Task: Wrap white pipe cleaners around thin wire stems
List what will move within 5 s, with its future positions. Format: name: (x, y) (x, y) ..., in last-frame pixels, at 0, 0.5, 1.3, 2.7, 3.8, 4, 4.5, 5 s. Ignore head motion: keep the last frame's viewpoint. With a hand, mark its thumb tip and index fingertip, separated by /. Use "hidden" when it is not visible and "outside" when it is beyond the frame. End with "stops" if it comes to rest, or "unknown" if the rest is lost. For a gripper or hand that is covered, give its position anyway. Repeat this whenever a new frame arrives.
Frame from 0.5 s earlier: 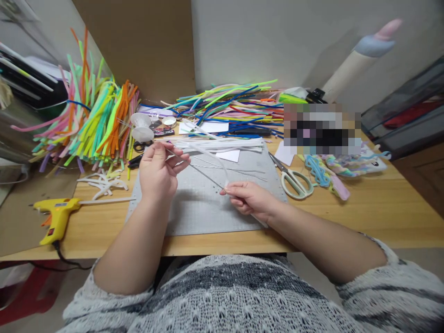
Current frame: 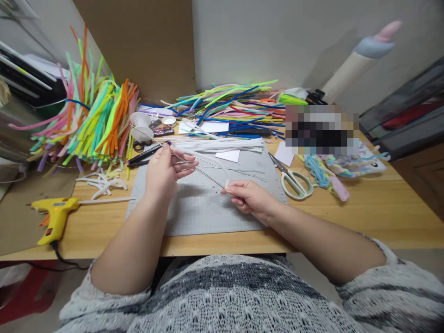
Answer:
pair of thin wire stems: (207, 177) (212, 175) (216, 174) (205, 184) (219, 169) (216, 188) (212, 177) (214, 172)
white pipe cleaner: (216, 162) (224, 161) (232, 148) (217, 193) (198, 170) (221, 169) (228, 144) (230, 186)
left hand: (168, 138)/(180, 153) (197, 151)/(198, 161) (220, 175)/(219, 164) (229, 188)/(233, 175) (224, 183)/(225, 183) (225, 188)/(227, 188) (203, 194)/(208, 195) (224, 184)/(226, 188)
right hand: (224, 188)/(222, 193) (227, 184)/(224, 190) (228, 186)/(225, 190) (222, 189)/(223, 199) (229, 180)/(227, 184) (226, 192)/(220, 194) (229, 181)/(227, 188) (232, 185)/(228, 191)

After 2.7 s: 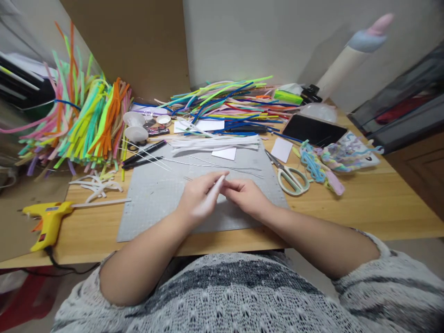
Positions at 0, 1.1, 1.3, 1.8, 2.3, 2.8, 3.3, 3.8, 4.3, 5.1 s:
pair of thin wire stems: (201, 183) (215, 168) (213, 187) (208, 176) (210, 171) (208, 171) (209, 173) (210, 175) (212, 176) (214, 173)
white pipe cleaner: (214, 192) (193, 170) (217, 168) (223, 142) (226, 185) (223, 182) (223, 183) (228, 193) (226, 194) (225, 183)
left hand: (225, 187)/(229, 173) (220, 182)/(221, 182) (222, 187)/(224, 187) (199, 194)/(204, 194) (220, 183)/(223, 187) (218, 175)/(214, 179) (222, 176)/(213, 182) (224, 181)/(216, 183) (227, 187)/(222, 191) (224, 183)/(222, 186)
right hand: (218, 188)/(220, 198) (226, 179)/(223, 182) (222, 191)/(217, 193) (225, 180)/(223, 187) (229, 184)/(224, 190) (225, 185)/(216, 187) (224, 188)/(221, 194) (225, 187)/(221, 197) (223, 192)/(227, 198) (223, 185)/(223, 189)

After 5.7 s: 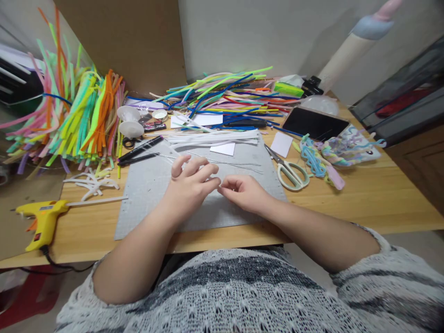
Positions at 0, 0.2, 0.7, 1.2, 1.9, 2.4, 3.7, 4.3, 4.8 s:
pair of thin wire stems: (215, 184) (211, 184) (212, 171) (217, 162) (213, 177) stops
white pipe cleaner: (219, 184) (214, 159) (223, 178) (225, 173) (212, 146) (224, 175) (212, 201) (237, 216) (213, 223)
left hand: (215, 181)/(217, 184) (218, 181)/(220, 167) (219, 180)/(224, 172) (218, 180)/(219, 183) (213, 190)/(222, 190) (219, 179)/(226, 172) (227, 183)/(223, 179) (225, 186)/(225, 185) (229, 196)/(226, 186)
right hand: (218, 190)/(225, 196) (217, 192)/(226, 199) (224, 183)/(224, 192) (225, 174)/(224, 172) (223, 178)/(228, 185) (225, 178)/(231, 186) (223, 182)/(222, 181) (223, 185)/(222, 185) (226, 183)/(225, 185)

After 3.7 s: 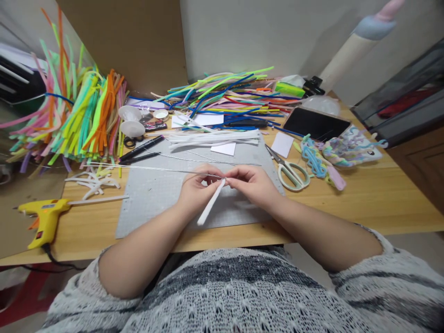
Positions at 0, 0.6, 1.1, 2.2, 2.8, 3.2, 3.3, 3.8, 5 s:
pair of thin wire stems: (210, 174) (210, 177) (210, 177) (216, 189) (214, 171) (213, 169) (213, 173) (208, 183) (215, 167)
white pipe cleaner: (212, 201) (238, 216) (213, 222) (224, 156) (225, 178) (223, 195) (222, 206) (245, 161) (200, 181)
left hand: (228, 182)/(224, 179) (226, 186)/(226, 184) (230, 196)/(227, 185) (215, 179)/(218, 174) (221, 180)/(224, 178) (230, 189)/(229, 196) (231, 189)/(230, 197) (219, 176)/(223, 166) (227, 182)/(220, 182)
right hand: (224, 181)/(222, 180) (224, 184)/(223, 184) (226, 182)/(226, 185) (222, 190)/(224, 193) (227, 180)/(230, 186) (231, 175)/(226, 173) (230, 178)/(224, 176) (226, 182)/(227, 185) (228, 177)/(234, 175)

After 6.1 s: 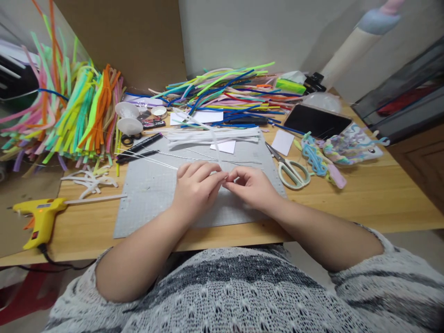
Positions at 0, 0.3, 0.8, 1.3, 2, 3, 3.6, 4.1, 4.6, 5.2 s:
pair of thin wire stems: (222, 180) (221, 181) (223, 183) (221, 180) (215, 162) (210, 171) (217, 162) (215, 164) (211, 169) (212, 169)
white pipe cleaner: (219, 155) (217, 164) (225, 182) (224, 180) (226, 173) (222, 181) (210, 179) (199, 169) (199, 176) (200, 174)
left hand: (220, 181)/(229, 178) (218, 181)/(231, 177) (217, 183)/(225, 182) (213, 179)/(222, 181) (216, 173)/(209, 165) (222, 176)/(217, 179) (215, 177)/(220, 175) (221, 172)/(217, 173) (224, 183)/(217, 180) (223, 181)/(222, 180)
right hand: (224, 184)/(228, 186) (225, 183)/(228, 185) (229, 186)/(226, 189) (226, 183)/(227, 186) (226, 176)/(230, 178) (223, 183)/(222, 189) (226, 173)/(227, 173) (225, 179)/(226, 179) (224, 183)/(224, 186) (224, 184)/(226, 187)

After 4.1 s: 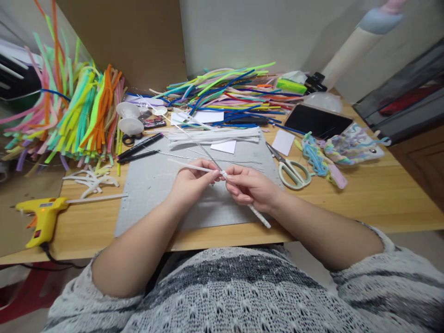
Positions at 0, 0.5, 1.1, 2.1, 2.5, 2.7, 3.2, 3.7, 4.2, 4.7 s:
pair of thin wire stems: (215, 164) (212, 169) (212, 168) (217, 162) (214, 173) (212, 170) (208, 181) (212, 175) (218, 161) (214, 177)
white pipe cleaner: (200, 168) (199, 175) (201, 174) (198, 172) (211, 172) (204, 163) (230, 162) (212, 169) (200, 177) (227, 160)
left hand: (222, 172)/(218, 173) (224, 182)/(218, 179) (223, 181)/(222, 179) (224, 177)/(221, 177) (219, 175)/(212, 171) (219, 175)/(200, 177) (226, 184)/(229, 175) (224, 184)/(222, 179) (221, 176)/(219, 174) (222, 176)/(220, 175)
right hand: (225, 178)/(227, 179) (225, 183)/(225, 186) (224, 183)/(227, 187) (226, 178)/(227, 179) (223, 182)/(226, 187) (225, 182)/(226, 185) (220, 191)/(218, 196) (225, 190)/(225, 192) (226, 176)/(228, 179) (223, 184)/(223, 191)

